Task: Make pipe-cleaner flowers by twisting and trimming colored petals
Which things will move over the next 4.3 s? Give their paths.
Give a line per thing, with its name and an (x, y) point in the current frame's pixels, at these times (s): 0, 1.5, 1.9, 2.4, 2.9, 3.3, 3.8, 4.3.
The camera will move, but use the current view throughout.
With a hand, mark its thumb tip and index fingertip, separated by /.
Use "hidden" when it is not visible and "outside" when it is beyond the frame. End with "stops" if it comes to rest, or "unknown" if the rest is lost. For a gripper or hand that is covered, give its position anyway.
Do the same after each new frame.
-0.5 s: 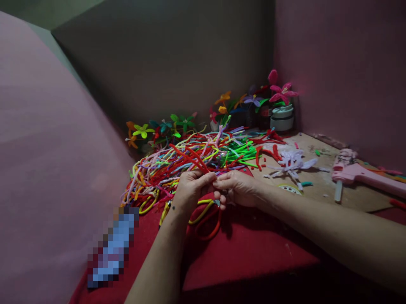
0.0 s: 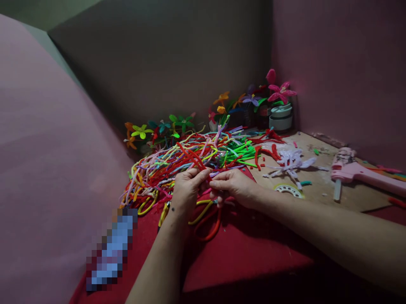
red pipe-cleaner petal: (199, 164) (206, 166) (207, 167) (202, 171) (203, 168) (204, 169) (204, 169) (208, 169)
left hand: (210, 172)/(211, 177) (215, 173)/(211, 179) (216, 171)/(213, 177) (207, 169)/(201, 172) (215, 174)/(212, 178) stops
right hand: (209, 185)/(211, 191) (215, 183)/(213, 181) (214, 181)/(216, 181) (212, 181)/(215, 187) (212, 182)/(215, 185) (213, 183)/(214, 186) (216, 183)/(215, 185) (218, 179)/(217, 181)

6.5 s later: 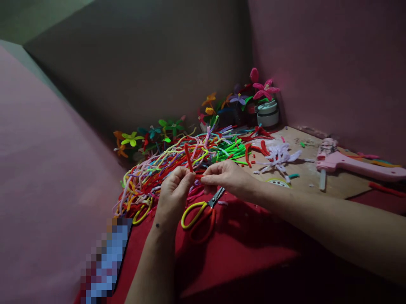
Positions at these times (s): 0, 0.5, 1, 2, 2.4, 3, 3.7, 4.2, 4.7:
red pipe-cleaner petal: (192, 171) (203, 176) (198, 172) (202, 186) (207, 193) (212, 202) (206, 189) stops
left hand: (196, 176)/(195, 180) (202, 181)/(204, 185) (194, 177)/(195, 184) (204, 188)/(199, 195) (207, 188)/(205, 195) (205, 181)/(205, 183) (202, 179)/(203, 180) (203, 177)/(203, 182) (203, 177)/(204, 184)
right hand: (200, 180)/(204, 187) (208, 182)/(209, 187) (207, 175)/(209, 177) (206, 184)/(206, 189) (211, 195)/(215, 199) (207, 190)/(207, 195) (203, 190)/(206, 196) (204, 189)/(207, 195) (204, 191)/(210, 194)

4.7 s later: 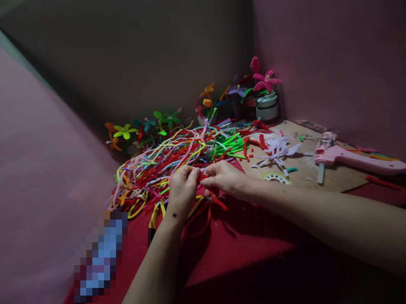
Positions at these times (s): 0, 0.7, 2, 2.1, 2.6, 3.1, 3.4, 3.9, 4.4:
red pipe-cleaner petal: (203, 183) (213, 162) (214, 162) (215, 162) (217, 161) (213, 163) (209, 164) (204, 165) (204, 170)
left hand: (199, 170)/(201, 177) (205, 172)/(208, 164) (215, 172)/(219, 178) (213, 173)/(218, 174) (212, 179)/(217, 176) (214, 182)/(218, 181) (204, 176)/(208, 174) (203, 177)/(207, 178) (203, 182)/(203, 184)
right hand: (201, 184)/(207, 187) (210, 159)/(213, 158) (209, 160)/(216, 159) (209, 159)/(217, 158) (213, 161)/(217, 158) (209, 165)/(212, 164) (210, 167)/(212, 167) (208, 173)/(211, 174) (206, 176)/(203, 179)

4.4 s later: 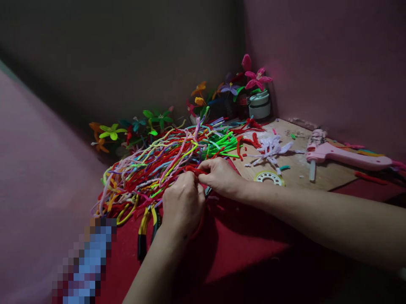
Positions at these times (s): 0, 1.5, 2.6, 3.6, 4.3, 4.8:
left hand: (195, 184)/(196, 186) (194, 182)/(197, 182) (203, 179)/(203, 185) (203, 190)/(202, 170) (198, 184)/(199, 183) (201, 182)/(201, 180)

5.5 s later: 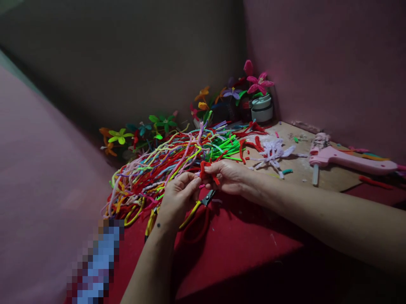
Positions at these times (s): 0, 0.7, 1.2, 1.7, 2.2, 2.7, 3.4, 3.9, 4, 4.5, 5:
red pipe-cleaner petal: (204, 171) (201, 171) (202, 173) (209, 176) (203, 177) (203, 175) (203, 180) (195, 175) stops
left hand: (202, 178)/(200, 185) (196, 176)/(198, 180) (205, 180)/(203, 179) (216, 186)/(208, 189) (205, 183)/(207, 187) (198, 182)/(199, 186) (205, 187)/(204, 189) (196, 180)/(193, 181) (194, 180)/(190, 181) (202, 180)/(199, 182) (201, 180)/(198, 178)
right hand: (205, 172)/(204, 170) (200, 174)/(200, 176) (202, 168)/(205, 173) (203, 160)/(209, 174) (198, 169)/(207, 178) (203, 177)/(207, 182) (203, 178)/(205, 182) (199, 183)/(205, 182) (201, 189)/(208, 187) (197, 171)/(199, 171) (198, 172)/(200, 176)

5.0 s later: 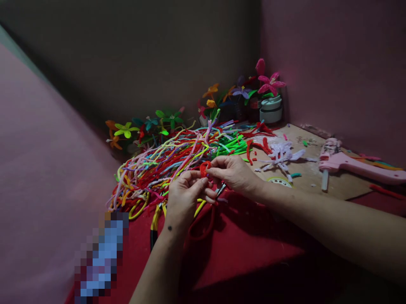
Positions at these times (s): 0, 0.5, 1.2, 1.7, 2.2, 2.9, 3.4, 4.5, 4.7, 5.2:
red pipe-cleaner petal: (205, 171) (208, 170) (212, 177) (213, 176) (213, 180) (210, 179) (205, 173) (204, 176) stops
left hand: (210, 179)/(206, 177) (214, 179)/(208, 176) (211, 178)/(210, 178) (208, 181)/(208, 184) (216, 185)/(216, 190) (210, 185)/(207, 191) (204, 177)/(208, 183) (207, 186)/(207, 187) (208, 188)/(209, 189) (205, 186)/(204, 187)
right hand: (207, 172)/(209, 175) (211, 176)/(215, 180) (209, 170)/(213, 171) (209, 168)/(213, 171) (210, 170)/(214, 174) (207, 171)/(214, 173) (205, 178)/(210, 179) (209, 182)/(206, 186) (209, 182)/(208, 186) (211, 180)/(212, 183)

